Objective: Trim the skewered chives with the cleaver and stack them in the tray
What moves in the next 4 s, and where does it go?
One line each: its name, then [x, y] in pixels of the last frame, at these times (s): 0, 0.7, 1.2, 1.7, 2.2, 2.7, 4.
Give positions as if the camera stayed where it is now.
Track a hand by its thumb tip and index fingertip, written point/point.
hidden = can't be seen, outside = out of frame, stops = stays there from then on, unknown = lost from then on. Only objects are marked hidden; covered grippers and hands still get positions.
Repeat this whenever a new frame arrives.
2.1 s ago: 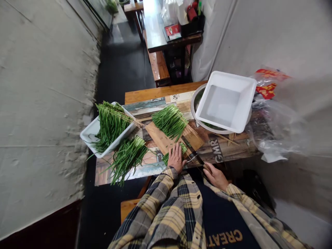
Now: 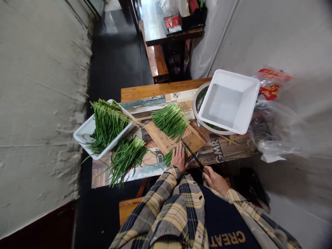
dark-bladed cleaver: [193, 156] [194, 157] [200, 152] [196, 146] stops
skewer of green chives: hidden [175, 153] [180, 152] [179, 154] [179, 156] [177, 155] [149, 196]
right hand: [205, 174]/[203, 169] [202, 171]/[201, 168] [213, 174]/[212, 167] [209, 164]/[209, 158] [192, 160]/[191, 159] [191, 158]/[188, 157] [172, 197]/[168, 188]

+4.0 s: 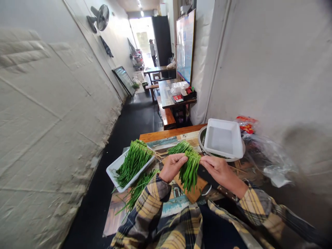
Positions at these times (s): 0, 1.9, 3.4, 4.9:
skewer of green chives: [190, 169] [221, 125] [222, 123] [223, 121]
left hand: [189, 158]/[190, 165] [192, 134]/[187, 133] [186, 150]/[184, 153] [215, 126]/[214, 128]
right hand: [202, 162]/[199, 166] [229, 128]/[230, 125] [223, 157]/[219, 157] [225, 127]/[225, 125]

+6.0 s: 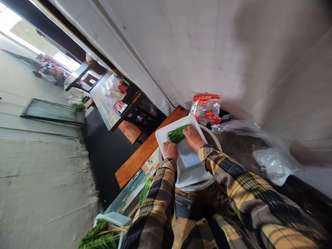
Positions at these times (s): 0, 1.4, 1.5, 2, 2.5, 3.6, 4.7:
skewer of green chives: [178, 133] [176, 133] [176, 133] [177, 133] [183, 138] stops
skewer of green chives: hidden hidden hidden hidden hidden [154, 210] [150, 218]
left hand: [173, 147]/[174, 148] [167, 152]/[169, 152] [167, 151]/[170, 152] [170, 149]/[172, 151] [151, 177]/[154, 181] [154, 245]/[157, 242] [136, 225]/[135, 217]
right hand: [187, 135]/[185, 134] [170, 149]/[170, 150] [169, 149]/[170, 150] [171, 148]/[172, 149] [199, 144]/[198, 136] [211, 230]/[205, 223] [164, 218]/[163, 215]

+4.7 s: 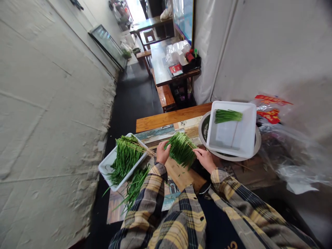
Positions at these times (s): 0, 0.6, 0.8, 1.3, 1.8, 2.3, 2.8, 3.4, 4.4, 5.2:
dark-bladed cleaver: [200, 169] [200, 169] [200, 169] [200, 169] [200, 169] [200, 169] [200, 169] [200, 169] [206, 171] [216, 178]
skewer of green chives: [181, 148] [179, 163] [176, 174] [176, 189] [194, 195] [201, 188] [202, 184] [201, 186] [184, 181] [187, 181]
left hand: [170, 145]/[170, 141] [174, 166]/[178, 162] [174, 172]/[171, 173] [174, 183]/[166, 185] [198, 190]/[189, 194] [199, 182]/[198, 177] [200, 174]/[197, 175] [202, 175]/[198, 176] [186, 169]/[185, 175] [187, 176]/[186, 175]
right hand: [196, 152]/[192, 152] [203, 176]/[199, 175] [206, 183]/[202, 181] [208, 197]/[204, 194] [212, 193]/[208, 192] [215, 188]/[213, 191] [216, 185]/[214, 189] [214, 184]/[214, 191] [217, 188]/[217, 181] [228, 193]/[223, 183]

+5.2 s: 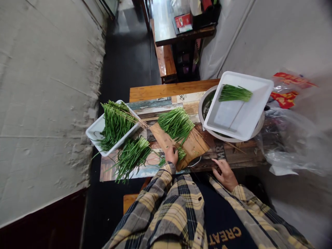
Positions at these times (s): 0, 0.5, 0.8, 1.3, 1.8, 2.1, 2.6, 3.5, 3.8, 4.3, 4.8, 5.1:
dark-bladed cleaver: [205, 155] [190, 154] [188, 155] [186, 152] [185, 151] [187, 153] [197, 153] [216, 141] stops
skewer of green chives: [176, 155] [173, 157] [173, 157] [172, 157] [172, 157] [172, 158] [174, 155] [178, 160] [193, 147] [240, 87] stops
left hand: [177, 151]/[176, 149] [182, 158]/[175, 147] [183, 158]/[175, 147] [182, 158]/[175, 148] [182, 158]/[175, 147] [182, 158]/[175, 147] [178, 155]/[174, 147] [181, 154]/[181, 154] [199, 140]/[198, 139] [200, 113]/[192, 107] [187, 126]/[180, 123] [191, 127]/[184, 124]
right hand: [214, 169]/[212, 160] [200, 168]/[195, 161] [197, 167]/[193, 161] [196, 164]/[193, 162] [194, 162]/[192, 159] [197, 164]/[194, 159] [211, 169]/[208, 160] [188, 162]/[186, 152] [201, 144]/[198, 139] [263, 89]/[255, 89] unknown

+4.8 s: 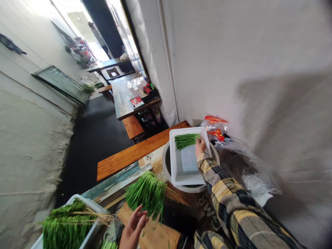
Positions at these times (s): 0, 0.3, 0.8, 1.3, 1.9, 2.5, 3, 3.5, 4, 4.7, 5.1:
dark-bladed cleaver: [181, 219] [181, 219] [181, 219] [181, 219] [178, 229] [185, 238] [197, 237] [201, 238] [201, 236] outside outside
skewer of green chives: hidden hidden hidden [146, 197] [145, 203] [149, 201] [139, 247] outside outside outside outside
left hand: [146, 216]/[144, 207] [151, 213]/[150, 205] [151, 219]/[149, 210] [145, 227]/[145, 218] [140, 199]/[139, 195] [147, 193]/[147, 191] [139, 234]/[143, 226] outside outside [171, 247]/[160, 231] [172, 244]/[160, 230]

